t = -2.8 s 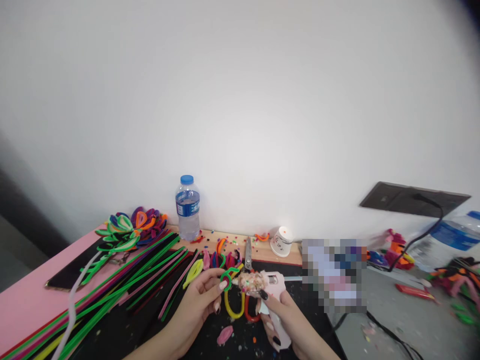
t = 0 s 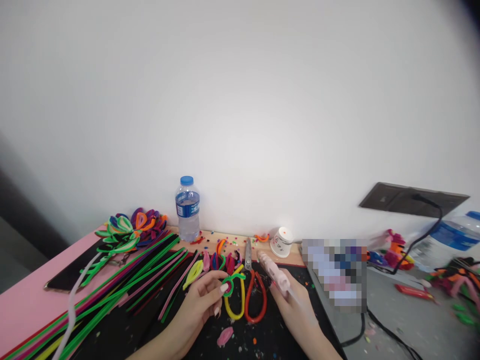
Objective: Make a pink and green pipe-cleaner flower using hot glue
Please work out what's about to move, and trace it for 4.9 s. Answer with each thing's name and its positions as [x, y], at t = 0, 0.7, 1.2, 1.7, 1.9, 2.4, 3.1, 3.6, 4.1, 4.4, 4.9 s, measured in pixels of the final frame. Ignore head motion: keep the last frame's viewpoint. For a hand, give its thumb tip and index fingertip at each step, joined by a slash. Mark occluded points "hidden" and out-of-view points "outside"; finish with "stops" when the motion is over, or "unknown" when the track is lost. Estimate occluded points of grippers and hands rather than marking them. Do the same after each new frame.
pale pink hot glue gun: [277, 277] [269, 284] [274, 286] stops
pink and green pipe-cleaner coil: [229, 286] [232, 294] [238, 306] stops
left hand: [228, 284]/[228, 278] [234, 290]/[234, 286] [237, 304]/[238, 298] [237, 305]/[237, 300] [237, 303]/[237, 299] [236, 299]/[236, 296] [236, 299]/[236, 295] [237, 300]/[236, 296] [238, 301]/[236, 298] [238, 301]/[236, 299] [240, 305]/[235, 298]
right hand: [271, 283]/[268, 277] [283, 292]/[275, 278] [257, 313]/[249, 307] [261, 309]/[251, 305] [262, 308]/[252, 306] [258, 313]/[248, 316] [256, 317]/[245, 324] [254, 318]/[245, 327] [253, 320]/[245, 333] [254, 322]/[245, 335] [256, 319]/[246, 327]

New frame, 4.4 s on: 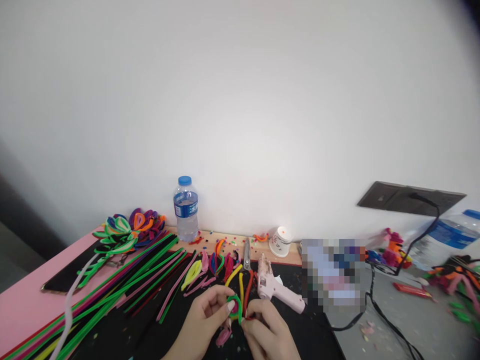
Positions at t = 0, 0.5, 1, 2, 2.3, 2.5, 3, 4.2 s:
left hand: [236, 301]/[234, 299] [238, 305]/[234, 298] [240, 317]/[235, 300] [240, 312]/[234, 301] [241, 312]/[232, 302] [240, 312]/[231, 302] [240, 310]/[231, 302] [239, 308]/[233, 303]
right hand: [253, 322]/[243, 335] [255, 319]/[244, 327] [256, 316]/[247, 329] [254, 317]/[245, 328] [255, 317]/[244, 329] [255, 316]/[244, 328] [255, 316]/[245, 328] [256, 316]/[251, 329]

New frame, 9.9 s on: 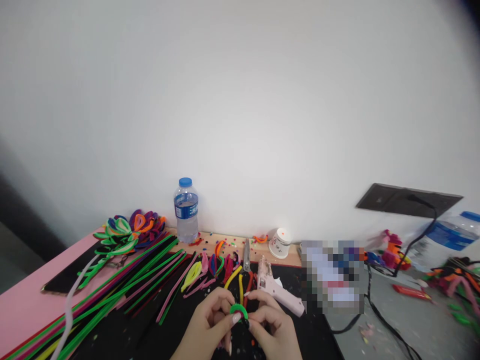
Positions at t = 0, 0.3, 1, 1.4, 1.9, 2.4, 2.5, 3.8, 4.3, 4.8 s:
pink and green pipe-cleaner coil: [239, 313] [238, 313] [239, 312] [239, 308] [240, 311] [240, 313] [241, 310] [245, 305] stops
left hand: [240, 314]/[233, 311] [241, 314]/[234, 311] [240, 313]/[234, 299] [238, 309]/[234, 298] [240, 312]/[233, 298] [239, 313]/[232, 297] [239, 312]/[232, 295] [222, 281]/[225, 287] [224, 280]/[214, 297] [216, 274]/[217, 293]
right hand: [247, 318]/[247, 332] [246, 319]/[248, 333] [244, 315]/[248, 331] [247, 314]/[249, 328] [245, 316]/[248, 329] [245, 317]/[247, 327] [246, 314]/[248, 325] [251, 310]/[252, 320] stops

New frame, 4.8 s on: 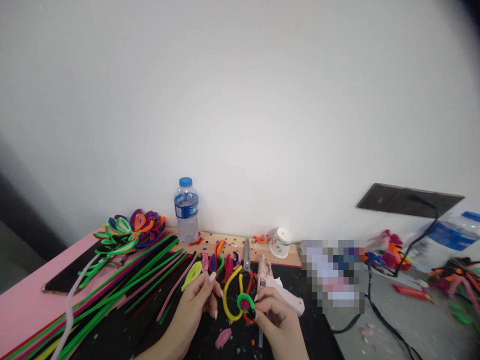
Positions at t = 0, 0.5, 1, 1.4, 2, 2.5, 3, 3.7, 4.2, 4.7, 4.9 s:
pink and green pipe-cleaner coil: [245, 304] [246, 303] [242, 311] [244, 306] [253, 294] [252, 295] stops
left hand: [216, 274]/[217, 293] [219, 275]/[217, 283] [237, 323]/[244, 297] [224, 279]/[223, 294] [220, 272]/[209, 288] [212, 268]/[215, 279] [226, 282]/[220, 292] [220, 275]/[217, 270] [221, 276]/[212, 297] [221, 278]/[219, 269] [222, 282]/[220, 267]
right hand: [252, 309]/[252, 319] [252, 307]/[253, 318] [247, 316]/[249, 325] [252, 312]/[253, 321] [259, 299]/[260, 308] [259, 301]/[260, 310] [257, 302]/[259, 311] stops

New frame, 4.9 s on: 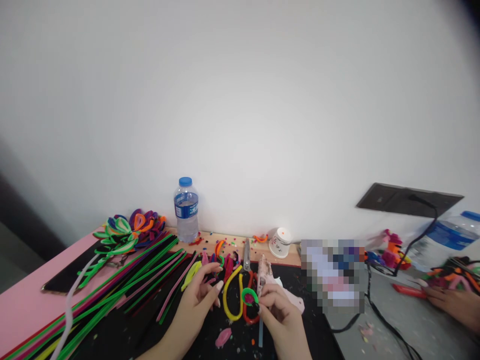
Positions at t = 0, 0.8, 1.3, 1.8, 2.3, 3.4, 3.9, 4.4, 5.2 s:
pink and green pipe-cleaner coil: [250, 298] [238, 315] [236, 309] [237, 317] [237, 320] [236, 321] stops
left hand: [221, 282]/[220, 267] [238, 317]/[238, 313] [237, 311]/[235, 301] [239, 316]/[237, 309] [240, 319]/[238, 312] [241, 322]/[238, 313] [243, 324]/[239, 319] [241, 321]/[242, 311] [244, 325]/[236, 320]
right hand: [256, 302]/[259, 314] [246, 320]/[244, 325] [257, 318]/[250, 315] [253, 318]/[248, 317] [257, 315]/[249, 324] [255, 318]/[250, 328] [253, 316]/[252, 325] [251, 311]/[251, 319] [258, 316]/[259, 328]

